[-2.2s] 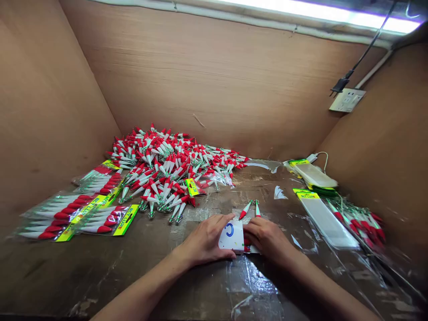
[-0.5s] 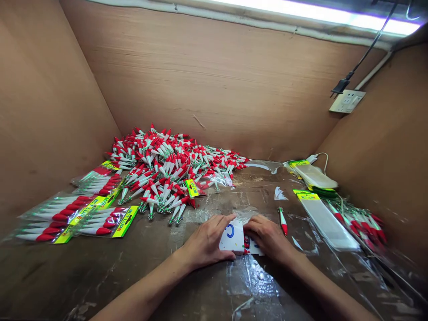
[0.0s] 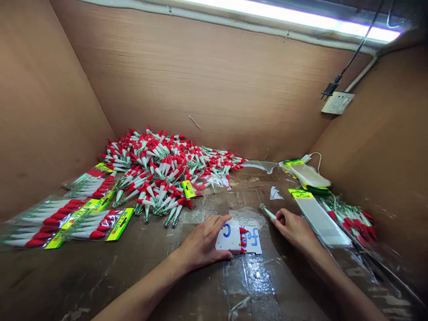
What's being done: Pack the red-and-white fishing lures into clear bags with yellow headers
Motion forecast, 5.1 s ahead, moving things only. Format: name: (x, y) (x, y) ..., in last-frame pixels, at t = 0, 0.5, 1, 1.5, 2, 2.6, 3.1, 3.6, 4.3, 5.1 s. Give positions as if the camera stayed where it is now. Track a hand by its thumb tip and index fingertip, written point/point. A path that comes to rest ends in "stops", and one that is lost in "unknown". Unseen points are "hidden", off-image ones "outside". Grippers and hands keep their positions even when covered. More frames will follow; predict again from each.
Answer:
clear bag with yellow header: (206, 185) (206, 185) (206, 185) (206, 185) (206, 185) (206, 185) (206, 185) (208, 187) (224, 210) (213, 227)
red-and-white fishing lure: (270, 214) (251, 222) (242, 222) (240, 222) (238, 222) (240, 224) (238, 221) hidden hidden hidden
left hand: (233, 260)/(234, 218) (232, 256)/(231, 215) (233, 258)/(233, 217) (233, 260)/(235, 222) (231, 255)/(240, 227) (228, 253)/(234, 231) (229, 256)/(235, 232) (217, 210)/(226, 195) (231, 224)/(226, 188) (219, 216)/(218, 224)
right hand: (274, 219)/(278, 221) (259, 223)/(256, 224) (245, 224)/(240, 222) (244, 224)/(243, 223) (244, 222)/(241, 222) (244, 230)/(242, 230) (244, 229)/(240, 230) (262, 204)/(256, 199) (246, 221)/(246, 185) (236, 213)/(231, 210)

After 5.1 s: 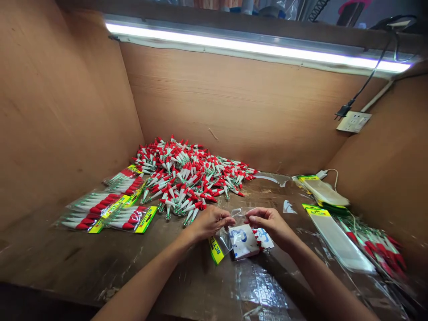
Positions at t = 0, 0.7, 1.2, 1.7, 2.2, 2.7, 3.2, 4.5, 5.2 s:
white card sleeve with blue lettering: (245, 242) (245, 242) (254, 231) (292, 243) (291, 261) (278, 251) (273, 253) (269, 256) (265, 252)
clear bag with yellow header: (226, 232) (228, 216) (225, 204) (234, 224) (241, 228) (231, 218) (230, 219) (226, 219) (226, 221)
left hand: (235, 220)/(233, 227) (227, 209)/(231, 202) (228, 208)/(233, 196) (247, 235)/(255, 226) (252, 252)/(260, 241) (254, 253)/(257, 227) (248, 251)/(254, 238) (243, 228)/(243, 231) (245, 236)/(252, 238)
right hand: (251, 217)/(246, 215) (252, 212)/(254, 200) (252, 259)/(236, 242) (298, 257)/(294, 230) (305, 278)/(290, 239) (291, 267)/(278, 231) (285, 267)/(277, 231) (279, 271)/(268, 238) (273, 269)/(263, 235)

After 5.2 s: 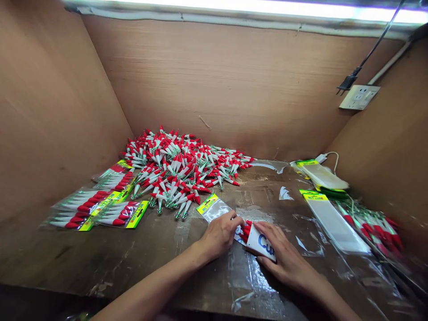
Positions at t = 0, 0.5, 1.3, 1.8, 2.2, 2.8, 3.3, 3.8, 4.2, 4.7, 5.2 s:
white card sleeve with blue lettering: (259, 241) (258, 238) (252, 233) (255, 229) (226, 192) (237, 199) (235, 199) (273, 201) (283, 192) stops
clear bag with yellow header: (219, 212) (219, 211) (221, 213) (221, 214) (228, 214) (228, 220) (229, 226) (230, 225) (234, 223) (236, 217) (238, 219)
left hand: (237, 227)/(245, 228) (239, 233)/(250, 225) (244, 234)/(248, 231) (251, 241)/(260, 201) (231, 199)/(241, 184) (244, 211)/(249, 195) (237, 212)/(247, 189) (226, 195)/(238, 184) (227, 190)/(237, 182) (245, 207)/(241, 207) (247, 210)/(241, 213)
right hand: (265, 257)/(255, 225) (263, 254)/(254, 225) (254, 245)/(249, 213) (253, 236)/(247, 211) (277, 202)/(281, 172) (245, 194)/(238, 179) (245, 184)/(241, 175) (281, 180)/(288, 174) (238, 211)/(239, 214) (249, 203)/(251, 190) (256, 200)/(253, 195)

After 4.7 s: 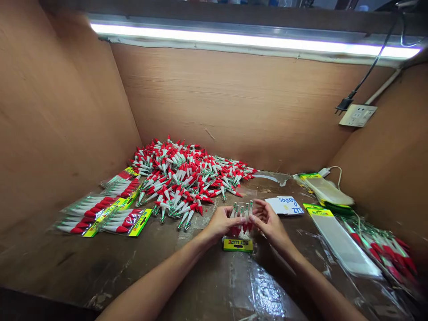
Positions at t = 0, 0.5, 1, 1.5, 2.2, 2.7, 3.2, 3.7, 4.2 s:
clear bag with yellow header: (239, 229) (241, 231) (244, 234) (241, 238) (241, 239) (240, 239) (245, 238) (250, 244) (246, 256)
left hand: (248, 219)/(244, 218) (251, 222)/(245, 225) (249, 219)/(250, 218) (250, 230)/(249, 221) (254, 242)/(248, 238) (253, 240)/(246, 237) (249, 225)/(243, 226) (254, 231)/(248, 232) (253, 223)/(252, 227)
right hand: (252, 215)/(255, 202) (260, 213)/(256, 207) (262, 211)/(257, 210) (262, 218)/(259, 221) (262, 218)/(257, 215) (261, 223)/(258, 222) (264, 217)/(264, 222) (261, 218)/(253, 214) (255, 224)/(250, 223)

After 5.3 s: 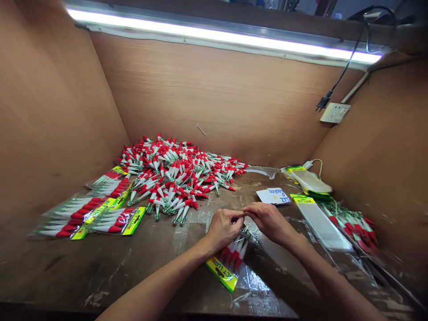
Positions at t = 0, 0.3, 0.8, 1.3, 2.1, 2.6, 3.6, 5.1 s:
clear bag with yellow header: (231, 255) (233, 257) (243, 249) (241, 244) (236, 244) (237, 247) (238, 251) (91, 187)
left hand: (243, 220)/(249, 224) (247, 220)/(251, 225) (249, 213)/(252, 215) (248, 207)/(248, 210) (240, 213)/(240, 216) (238, 224)/(241, 215) (233, 262)/(241, 226) (150, 182)/(146, 173)
right hand: (247, 213)/(243, 215) (250, 212)/(249, 216) (345, 237)/(338, 235) unknown

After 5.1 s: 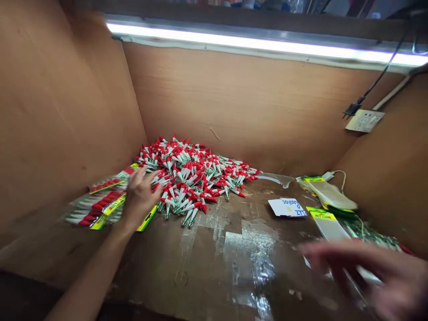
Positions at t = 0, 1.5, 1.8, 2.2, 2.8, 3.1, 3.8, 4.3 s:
white card sleeve with blue lettering: (288, 208) (240, 219) (240, 217) (242, 220) (232, 222) (231, 222) (231, 224) (231, 228)
red-and-white fishing lure: hidden (231, 164) (239, 175) (256, 207) (240, 216) (239, 223) (239, 223) hidden
red-and-white fishing lure: hidden hidden hidden hidden hidden hidden (226, 175) (223, 200)
left hand: (163, 182)/(160, 173) (235, 234)/(236, 214) (244, 255)/(243, 228) (234, 234)/(241, 211) (225, 239)/(234, 207) (225, 241)/(235, 209) (225, 247)/(235, 210) (225, 204)/(230, 197)
right hand: (309, 231)/(303, 210) (233, 168)/(232, 168) (243, 180)/(239, 180) (261, 211)/(258, 211) (244, 212)/(239, 215) (226, 188)/(221, 190) (228, 177)/(227, 177) (227, 206)/(222, 202)

